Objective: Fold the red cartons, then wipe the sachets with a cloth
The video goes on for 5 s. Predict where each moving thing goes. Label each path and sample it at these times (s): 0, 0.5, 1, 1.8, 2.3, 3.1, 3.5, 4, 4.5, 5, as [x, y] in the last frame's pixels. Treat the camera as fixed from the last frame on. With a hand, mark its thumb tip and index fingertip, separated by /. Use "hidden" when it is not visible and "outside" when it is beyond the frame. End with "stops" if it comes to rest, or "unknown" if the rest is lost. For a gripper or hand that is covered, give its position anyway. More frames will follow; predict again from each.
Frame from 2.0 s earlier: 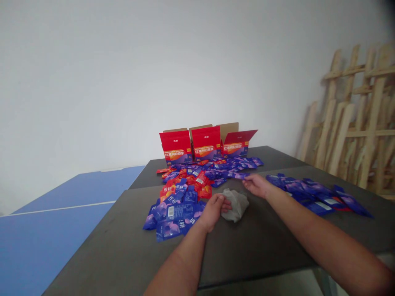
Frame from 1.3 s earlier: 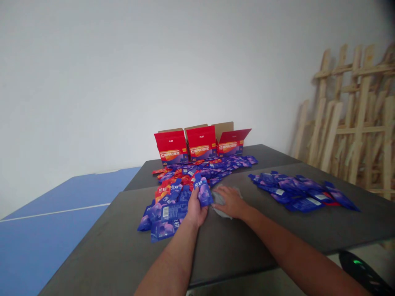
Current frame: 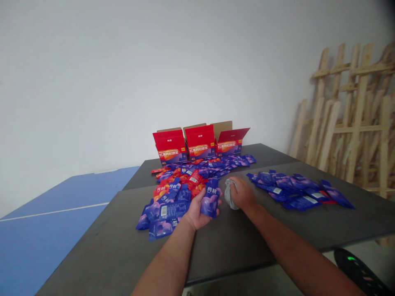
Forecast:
grey cloth: [230, 196] [216, 216] [224, 201] [216, 213] [226, 199] [225, 206] [230, 199] [217, 215] [223, 205] [222, 205]
left hand: [206, 189]/[217, 191] [206, 189]/[218, 197] [214, 193]/[220, 200] [212, 189]/[219, 192] [216, 195]/[220, 192] [216, 193]/[217, 189] [219, 198]/[221, 192] [205, 188]/[218, 192] [213, 191]/[223, 198] [205, 188]/[213, 194]
right hand: [230, 185]/[225, 181] [208, 212]/[205, 210] [222, 188]/[220, 187] [211, 206]/[209, 203] [225, 184]/[225, 184] [219, 197]/[217, 195] [227, 185]/[226, 185] [210, 213]/[208, 210] [219, 191]/[218, 191] [219, 194]/[218, 192]

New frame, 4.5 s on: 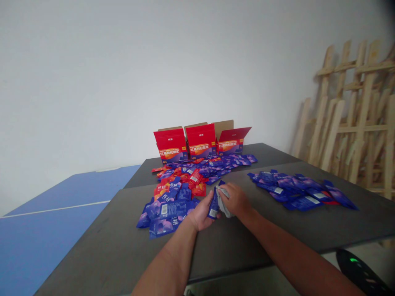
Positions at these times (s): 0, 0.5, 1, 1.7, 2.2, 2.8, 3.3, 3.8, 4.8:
grey cloth: [223, 204] [223, 204] [221, 204] [230, 202] [226, 209] [230, 199] stops
purple sachet: [214, 204] [208, 197] [214, 200] [216, 199] [218, 195] [237, 174] [296, 179] [286, 175] hidden
left hand: [213, 190]/[223, 198] [205, 187]/[214, 193] [216, 192]/[220, 195] [214, 191]/[217, 188] [215, 192]/[214, 184] [216, 192]/[218, 189] [217, 193]/[220, 191] [218, 195]/[220, 193] [221, 199]/[223, 195]
right hand: [219, 191]/[218, 190] [219, 193]/[219, 191] [218, 193]/[217, 191] [226, 186]/[226, 186] [221, 197]/[215, 189] [244, 177]/[237, 174] [300, 181]/[298, 184] [287, 166]/[289, 167] [245, 163]/[244, 162]

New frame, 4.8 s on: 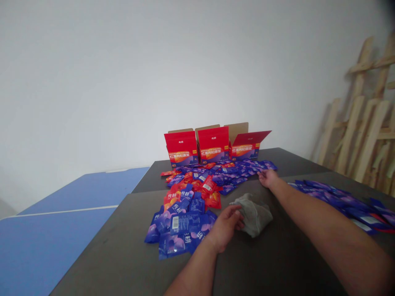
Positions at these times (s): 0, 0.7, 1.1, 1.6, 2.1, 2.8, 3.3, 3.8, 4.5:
grey cloth: [253, 215] [254, 214] [252, 216] [244, 217] [244, 221] [248, 216] [241, 226] [244, 216] [238, 229]
purple sachet: [264, 169] [266, 165] [231, 200] [223, 203] [222, 205] [234, 220] [224, 211] [231, 222] [228, 211]
left hand: [240, 214]/[242, 208] [238, 210]/[240, 206] [220, 195]/[235, 201] [225, 199]/[223, 194] [217, 195]/[227, 196] [235, 207]/[240, 208] [219, 196]/[234, 204] [234, 205]/[241, 213] [231, 200]/[237, 203]
right hand: [263, 170]/[262, 169] [262, 167]/[264, 165] [242, 195]/[237, 195] [235, 210]/[235, 196] [242, 219]/[236, 216] [244, 204]/[241, 202] [235, 229]/[229, 223] [242, 203]/[239, 201] [234, 225]/[231, 220]

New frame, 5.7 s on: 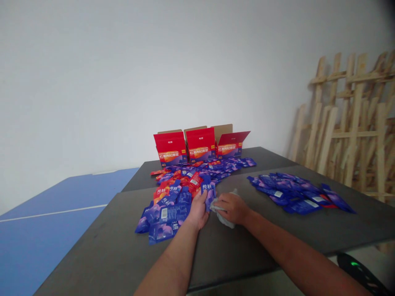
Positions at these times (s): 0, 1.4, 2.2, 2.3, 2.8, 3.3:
grey cloth: [223, 212] [223, 207] [218, 220] [218, 220] [228, 202] [226, 205]
purple sachet: [209, 195] [214, 207] [209, 199] [210, 199] [217, 211] [210, 202]
left hand: [209, 190]/[211, 189] [213, 193]/[221, 201] [207, 190]/[214, 200] [210, 192]/[218, 203] [220, 197]/[223, 207] [209, 193]/[213, 192]
right hand: [217, 208]/[215, 206] [220, 199]/[217, 197] [213, 219]/[210, 214] [212, 220]/[209, 216] [227, 189]/[226, 189] [221, 198]/[220, 189]

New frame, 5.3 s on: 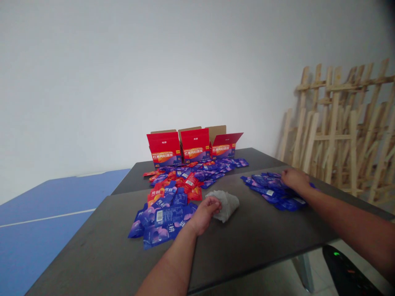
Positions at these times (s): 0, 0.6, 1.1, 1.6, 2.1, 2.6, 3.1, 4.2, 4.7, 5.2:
grey cloth: [225, 205] [224, 205] [224, 206] [228, 207] [218, 209] [215, 215] [217, 205] [213, 209] [220, 199] [219, 216]
purple sachet: hidden hidden [229, 172] [220, 185] [200, 198] [201, 203] [206, 211] [203, 215] [203, 207] [205, 204]
left hand: [221, 204]/[219, 204] [220, 205]/[221, 207] [220, 203]/[221, 207] [208, 192]/[217, 197] [201, 191]/[205, 189] [195, 188]/[207, 189] [205, 192]/[214, 194] [206, 194]/[212, 198] [204, 194]/[208, 190] [206, 192]/[209, 189]

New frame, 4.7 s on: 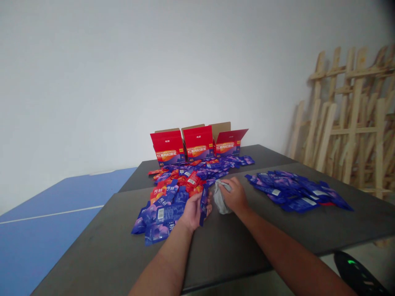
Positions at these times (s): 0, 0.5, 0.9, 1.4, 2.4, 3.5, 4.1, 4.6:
grey cloth: [221, 198] [220, 215] [223, 200] [209, 223] [209, 217] [219, 214] [220, 210] [220, 210]
purple sachet: [203, 206] [205, 203] [210, 213] [201, 203] hidden [207, 205] [210, 203] [247, 165]
left hand: [204, 193]/[209, 189] [207, 191]/[210, 188] [210, 195]/[215, 195] [198, 188]/[208, 191] unknown
right hand: [221, 184]/[219, 183] [211, 208]/[207, 207] [219, 188]/[217, 186] [202, 220]/[200, 217] [206, 208]/[203, 205] [212, 201]/[210, 199] [215, 198]/[209, 192] [243, 170]/[245, 166]

